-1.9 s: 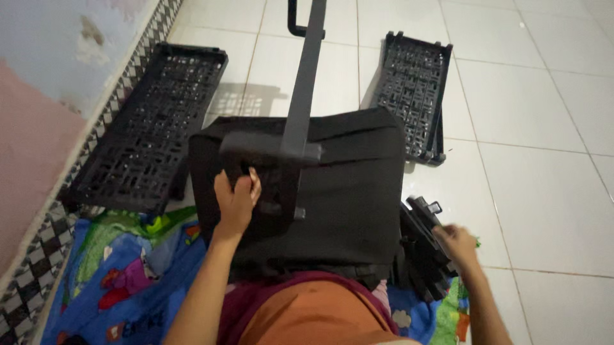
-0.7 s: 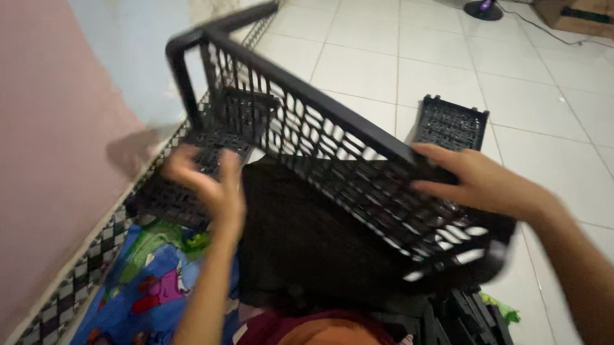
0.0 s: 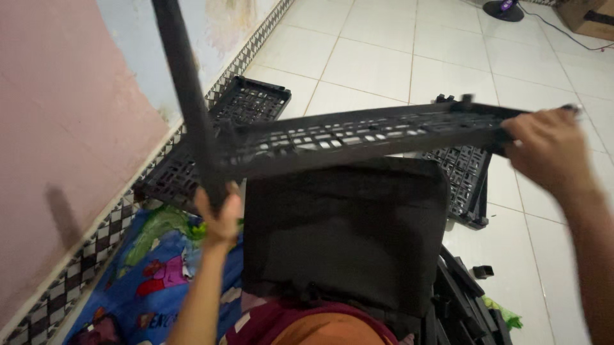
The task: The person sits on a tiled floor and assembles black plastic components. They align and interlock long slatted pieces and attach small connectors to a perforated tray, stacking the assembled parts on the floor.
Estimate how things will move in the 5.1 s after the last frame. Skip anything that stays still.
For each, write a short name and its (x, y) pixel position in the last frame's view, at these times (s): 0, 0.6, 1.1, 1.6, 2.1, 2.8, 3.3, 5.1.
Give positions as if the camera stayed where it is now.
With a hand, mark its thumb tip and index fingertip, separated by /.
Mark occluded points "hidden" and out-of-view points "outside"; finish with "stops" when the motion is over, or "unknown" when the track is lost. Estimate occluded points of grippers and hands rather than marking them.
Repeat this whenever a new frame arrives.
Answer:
black perforated tray with handles: (360, 137) (346, 161) (331, 155) (331, 166) (317, 175) (330, 165) (332, 170) (482, 96)
black plastic post: (180, 67) (307, 177) (378, 194) (422, 229) (416, 237) (422, 250) (501, 185) hidden
left hand: (229, 196)/(231, 187) (316, 236)/(311, 229) (360, 250)/(347, 225) (374, 237)/(369, 236) (385, 276)/(382, 234) (393, 272)/(398, 231) (401, 268)/(400, 227) (372, 199)/(374, 155)
right hand: (504, 139)/(509, 131) (446, 155)/(449, 144) (361, 197)/(371, 181) (404, 222)/(409, 227) (414, 244)/(402, 227) (443, 246)/(420, 231) (495, 196)/(491, 193) (509, 159)/(496, 172)

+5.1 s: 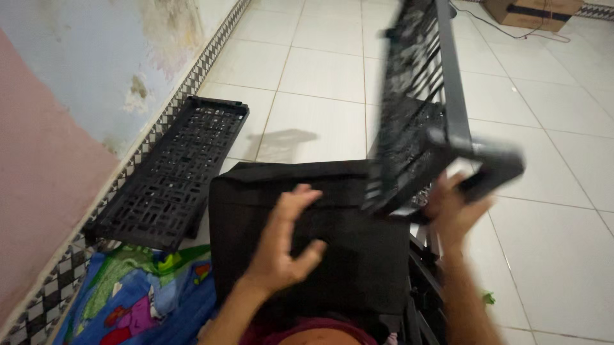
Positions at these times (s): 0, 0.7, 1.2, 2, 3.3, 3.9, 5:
black perforated tray with handles: (422, 110) (424, 111) (416, 133) (439, 149) stops
black perforated tray: (175, 171) (175, 171) (172, 165) (193, 143) (432, 142) stops
black perforated tray: hidden hidden hidden (202, 158) (202, 158) (202, 158) (282, 138)
black plastic post: hidden hidden hidden hidden (153, 197) (153, 197) (259, 144)
black plastic post: hidden hidden hidden hidden (181, 210) (181, 210) (275, 166)
left hand: (318, 245)/(311, 198) (160, 221)/(146, 219) (147, 249)/(143, 260) (144, 207)/(146, 192) (317, 130)/(309, 134) (170, 233)/(180, 239) (271, 177)/(255, 150)
right hand: (453, 175)/(444, 189) (412, 135)/(427, 141) (412, 173)/(409, 169) (343, 136)/(337, 142) (397, 152)/(392, 153) (341, 138)/(346, 130) (321, 187)/(324, 182)

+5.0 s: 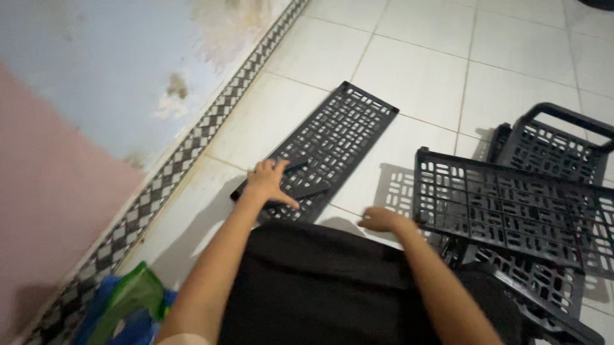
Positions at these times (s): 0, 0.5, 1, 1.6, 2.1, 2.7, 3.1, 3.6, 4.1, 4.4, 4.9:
black perforated tray with handles: (542, 216) (542, 216) (542, 216) (542, 216) (542, 216) (553, 215) (597, 233) stops
black perforated tray: (321, 153) (341, 143) (359, 147) outside (606, 216) outside outside outside hidden hidden hidden
stack of black perforated trays: (499, 144) (499, 144) (499, 144) hidden hidden (493, 265) (541, 223) stops
black plastic post: outside outside outside outside outside outside outside (548, 333) (517, 305) (535, 310) (564, 332)
black plastic post: (286, 166) (309, 166) (295, 153) (383, 123) (376, 176) (399, 181) (565, 215) (485, 286) (494, 273) (503, 270) (542, 293)
black plastic post: (302, 193) (316, 172) (297, 173) (377, 156) (370, 203) (381, 202) (515, 271) (472, 269) (470, 281) (467, 292) (468, 290)
left hand: (293, 207)/(282, 166) (298, 186)/(290, 172) (298, 165)/(297, 178) (389, 149)/(386, 155) (380, 203)/(375, 205) (395, 209)/(383, 200) (548, 262)/(527, 238) (458, 276)/(481, 277) (456, 284)/(490, 285) (461, 265)/(460, 225) (469, 302)/(475, 290)
right hand: (356, 225)/(362, 217) (349, 204)/(353, 200) (366, 183)/(382, 185) (558, 222)/(589, 225) (527, 239)/(537, 240) (522, 262)/(545, 265) (553, 294)/(580, 281) (528, 334)/(549, 333) (494, 306)/(506, 299) (504, 307)/(515, 307) (519, 327)/(536, 341)

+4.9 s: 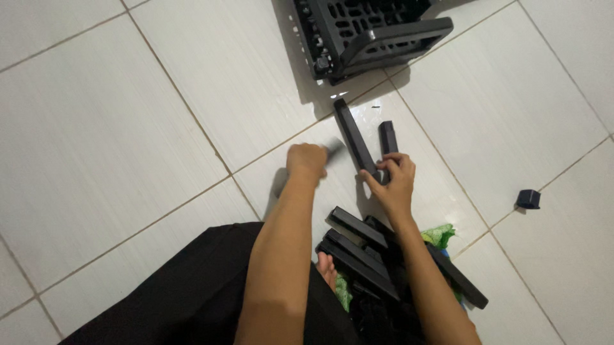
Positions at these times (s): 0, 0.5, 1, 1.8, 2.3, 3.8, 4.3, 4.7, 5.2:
black plastic post: (390, 151) (358, 159) (366, 158) (337, 162) (326, 152) (337, 152) stops
black plastic post: (356, 139) (318, 158) (338, 148) (321, 161) (321, 165) (327, 157) stops
black plastic post: (312, 165) (300, 161) (298, 147) (311, 171) (309, 168) (319, 171) (319, 171) (316, 162) (315, 159)
black plastic post: hidden hidden hidden (360, 239) (360, 239) (449, 201) (358, 146) (343, 141) (342, 144)
left hand: (319, 174)/(318, 156) (305, 154)/(278, 119) (301, 160)/(301, 138) (316, 163)/(301, 121) (314, 163)/(293, 119) (414, 218)/(407, 192) (294, 108)/(283, 97) (318, 133)/(299, 141) (331, 144)/(305, 152)
right hand: (361, 173)/(377, 171) (333, 190)/(346, 183) (345, 181)/(362, 180) (352, 168)/(351, 153) (338, 154)/(336, 145) (468, 203)/(461, 192) (351, 143)/(360, 128) (345, 140)/(349, 129) (349, 143)/(348, 131)

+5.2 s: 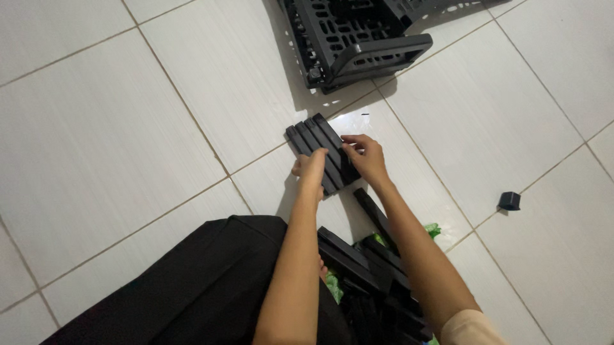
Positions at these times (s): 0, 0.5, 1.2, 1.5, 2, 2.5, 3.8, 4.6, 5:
black plastic post: (328, 151) (328, 151) (328, 151) (328, 151) (328, 151) (328, 151) (343, 145) stops
black plastic post: (320, 156) (320, 156) (320, 156) (320, 156) (320, 156) (320, 156) (333, 151) (332, 155) (333, 157)
black plastic post: (311, 161) (311, 160) (311, 160) (311, 160) (311, 160) (311, 160) (325, 158) (324, 162) (324, 165)
black plastic post: (337, 148) (339, 148) (339, 148) (339, 148) (339, 148) (339, 148) (351, 142) stops
black plastic post: (376, 218) (390, 202) (343, 139) (349, 138) (349, 138) (349, 138) (362, 133) (359, 136) (361, 139)
black plastic post: (440, 272) (440, 272) (440, 272) (440, 272) (443, 203) (364, 133) (380, 115) (372, 119) (372, 123)
left hand: (326, 147)/(302, 156) (314, 138)/(294, 138) (316, 156)/(319, 156) (316, 152)/(317, 151) (322, 148)/(300, 144) (325, 149)/(315, 154) (332, 116)/(317, 97) (319, 183)/(316, 112) (320, 182)/(315, 114)
right hand: (343, 146)/(342, 135) (385, 214)/(389, 199) (346, 137)/(347, 128) (404, 173)/(407, 161) (413, 197)/(428, 185) (357, 125)/(356, 116) (376, 159)/(401, 156) (379, 147)/(379, 138) (378, 149)/(380, 138)

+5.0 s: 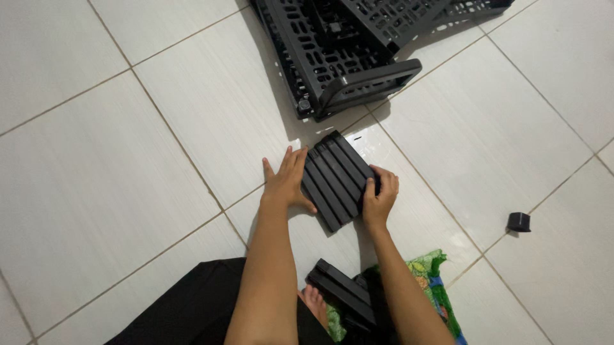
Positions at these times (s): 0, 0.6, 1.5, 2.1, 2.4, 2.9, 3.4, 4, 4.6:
black plastic post: (333, 185) (335, 184) (334, 205) stops
black plastic post: (342, 180) (344, 178) (343, 201) stops
black plastic post: (350, 172) (354, 170) (353, 195) stops
black plastic post: (358, 161) (363, 161) (362, 188) stops
black plastic post: (341, 290) (341, 290) (345, 315) (386, 294) (330, 245) (322, 238) (328, 217) stops
black plastic post: hidden hidden (361, 313) (416, 266) (446, 222) (433, 216) (406, 237) (404, 233) (399, 224)
left hand: (313, 217)/(304, 147) (318, 142)/(317, 138) (330, 273)/(334, 249) (403, 300)/(391, 276) (344, 211)/(346, 210) (302, 203)/(312, 191) (303, 201)/(301, 189) (304, 205)/(294, 196) (305, 204)/(295, 195)
right hand: (370, 179)/(372, 168) (366, 201)/(394, 192) (340, 327)/(350, 297) (440, 281)/(424, 249) (435, 215)/(433, 203) (431, 205)/(443, 200) (411, 260)/(421, 248) (409, 253)/(421, 243) (404, 243)/(419, 229)

